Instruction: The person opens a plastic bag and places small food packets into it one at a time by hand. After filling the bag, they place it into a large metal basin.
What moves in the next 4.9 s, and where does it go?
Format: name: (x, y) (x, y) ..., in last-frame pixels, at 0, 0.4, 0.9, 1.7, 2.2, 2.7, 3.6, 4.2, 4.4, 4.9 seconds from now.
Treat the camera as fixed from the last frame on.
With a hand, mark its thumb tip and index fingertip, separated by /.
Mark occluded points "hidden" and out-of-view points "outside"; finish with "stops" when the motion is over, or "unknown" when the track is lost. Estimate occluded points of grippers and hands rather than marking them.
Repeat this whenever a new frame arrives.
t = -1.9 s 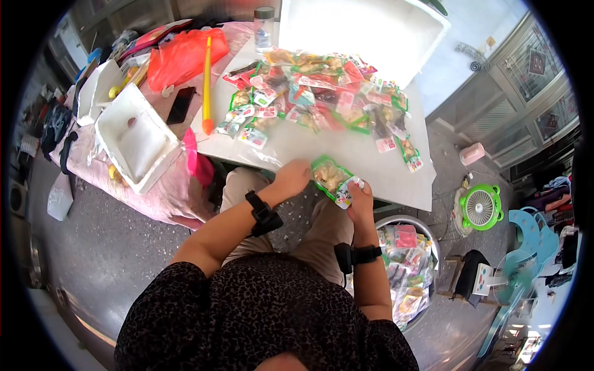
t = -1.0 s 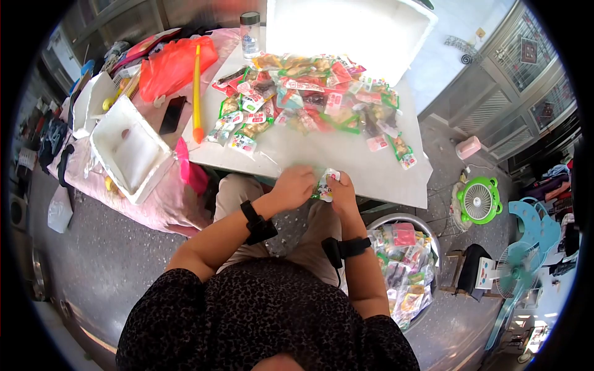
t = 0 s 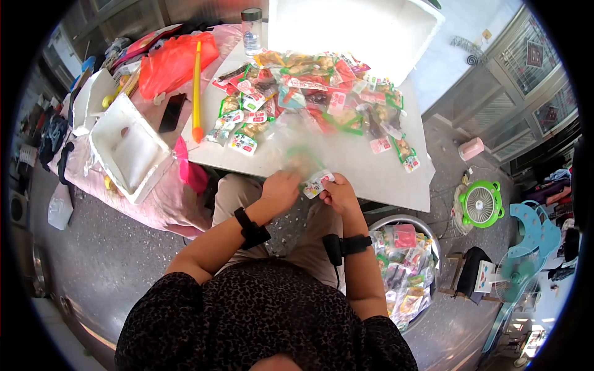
green snack packet with white label: (309, 173) (300, 179) (302, 169) (295, 158) (295, 157) (294, 157) (290, 154) (288, 157) stops
green snack packet with red and white label: (406, 154) (406, 154) (406, 154) (403, 148) (374, 168) (351, 170) (336, 172) (335, 184) (331, 187) (282, 176)
clear plastic bag: (293, 156) (293, 174) (296, 172) (295, 161) (295, 159) (294, 159) (292, 156) (288, 159) (288, 160) (286, 166)
left hand: (296, 187)/(297, 182) (301, 201)/(304, 192) (303, 207)/(313, 190) (304, 194)/(307, 182) (301, 188)/(302, 179) (300, 189)/(303, 180) (302, 184)/(301, 180) (306, 178)/(303, 178) (307, 179)/(306, 176) (311, 191)/(313, 183)
right hand: (324, 179)/(321, 179) (318, 191)/(315, 192) (317, 184)/(314, 183) (402, 160)/(408, 153) (384, 184)/(387, 180) (372, 177)/(378, 177) (352, 175)/(352, 167) (350, 191)/(350, 178) (342, 192)/(341, 179) (308, 184)/(305, 179)

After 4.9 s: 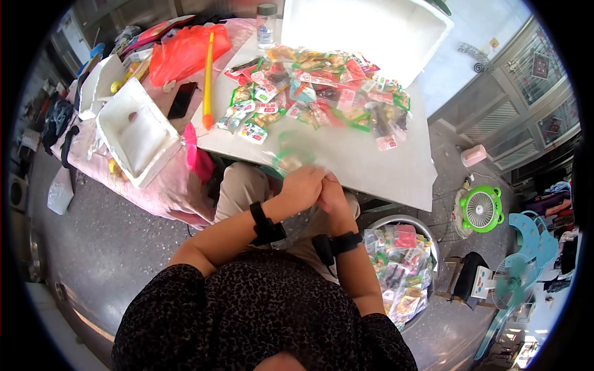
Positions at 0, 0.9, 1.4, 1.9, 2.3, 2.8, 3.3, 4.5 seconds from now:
green snack packet with white label: (296, 146) (299, 147) (306, 187) (383, 227) (414, 244) hidden hidden hidden
green snack packet with red and white label: (292, 164) (284, 158) (328, 194) (399, 237) (417, 248) hidden hidden hidden
clear plastic bag: (296, 156) (295, 157) (309, 184) (342, 219) (415, 244) (395, 238) hidden hidden
left hand: (319, 180)/(322, 173) (297, 192)/(306, 180) (299, 166)/(304, 165) (320, 204)/(326, 199) (274, 188)/(278, 184) (241, 177)/(245, 173) (163, 155)/(156, 143) (150, 136)/(152, 141)
right hand: (316, 175)/(313, 170) (330, 184)/(328, 181) (345, 181)/(347, 171) (364, 226)/(366, 222) (434, 247)/(434, 247) (413, 247)/(413, 247) (336, 208)/(337, 203) (320, 209)/(320, 202)

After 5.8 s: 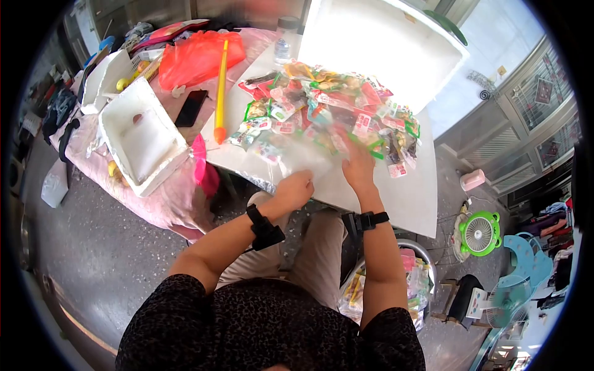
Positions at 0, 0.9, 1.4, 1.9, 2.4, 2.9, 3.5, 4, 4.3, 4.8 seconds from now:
clear plastic bag: (290, 161) (302, 170) (309, 170) (316, 175) (316, 182) (313, 168) (309, 165) stops
red snack packet: (343, 142) (364, 190) (354, 201) (343, 201) (319, 191) (308, 170) stops
red snack packet: (338, 101) (338, 101) (338, 101) (338, 101) (338, 101) (338, 101) (338, 101) (338, 101) (329, 101) (351, 132)
left hand: (309, 184)/(308, 180) (328, 186)/(325, 184) (333, 187)/(330, 185) (340, 198)/(341, 193) (335, 202)/(337, 198) (329, 200)/(332, 194) (328, 197)/(328, 194) (328, 199)/(328, 194) (327, 198)/(327, 194) (324, 201)/(325, 197)
right hand: (350, 156)/(346, 137) (384, 202)/(383, 192) (372, 210)/(371, 203) (359, 202)/(357, 194) (344, 205)/(340, 208) (352, 186)/(350, 182) (376, 132)/(380, 125) (358, 127)/(361, 119) (337, 105)/(339, 99) (361, 131)/(364, 129)

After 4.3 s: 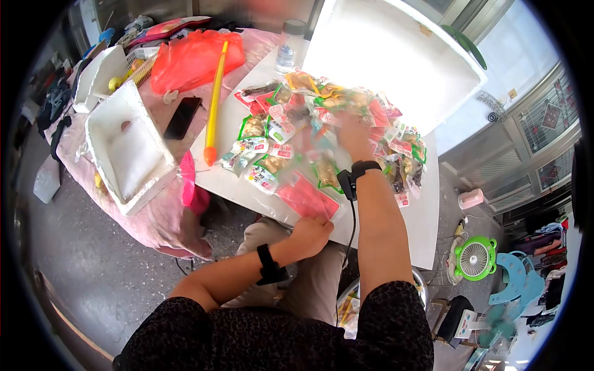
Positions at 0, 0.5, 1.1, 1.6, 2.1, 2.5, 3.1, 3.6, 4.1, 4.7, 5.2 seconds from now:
clear plastic bag: (308, 197) (306, 199) (304, 210) (304, 213) (301, 214) (301, 218) (299, 219) (303, 209) stops
red snack packet: (308, 198) (308, 202) (312, 208) (310, 212) (301, 207) (300, 208) (307, 213) (311, 205) (313, 204) stops
red snack packet: (334, 121) (357, 166) (350, 254) (346, 253) (328, 242) (324, 235) (293, 227) (294, 220) (289, 212) stops
left hand: (325, 234)/(326, 229) (322, 238)/(323, 233) (330, 235)/(328, 231) (331, 236)/(333, 230) (327, 242)/(326, 239) (329, 248)/(329, 244) (325, 250)/(324, 248) (332, 240)/(332, 237) (319, 245)/(322, 233) stops
right hand: (343, 127)/(345, 119) (370, 164)/(372, 162) (356, 246)/(357, 242) (350, 239)/(348, 240) (346, 233)/(342, 226) (340, 247)/(341, 241) (318, 235)/(315, 223) (328, 227)/(323, 223) (369, 161)/(371, 156) (372, 143)/(377, 143) (366, 139)/(372, 138)

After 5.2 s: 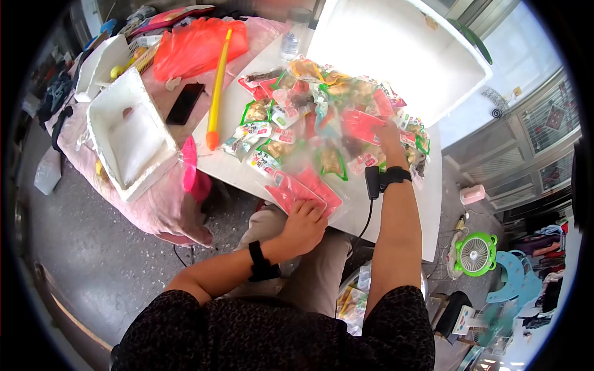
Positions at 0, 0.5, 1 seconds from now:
red snack packet: (364, 127) (375, 223) (345, 240)
right hand: (370, 127)/(376, 126) (391, 235)/(395, 228) (361, 245)/(362, 241)

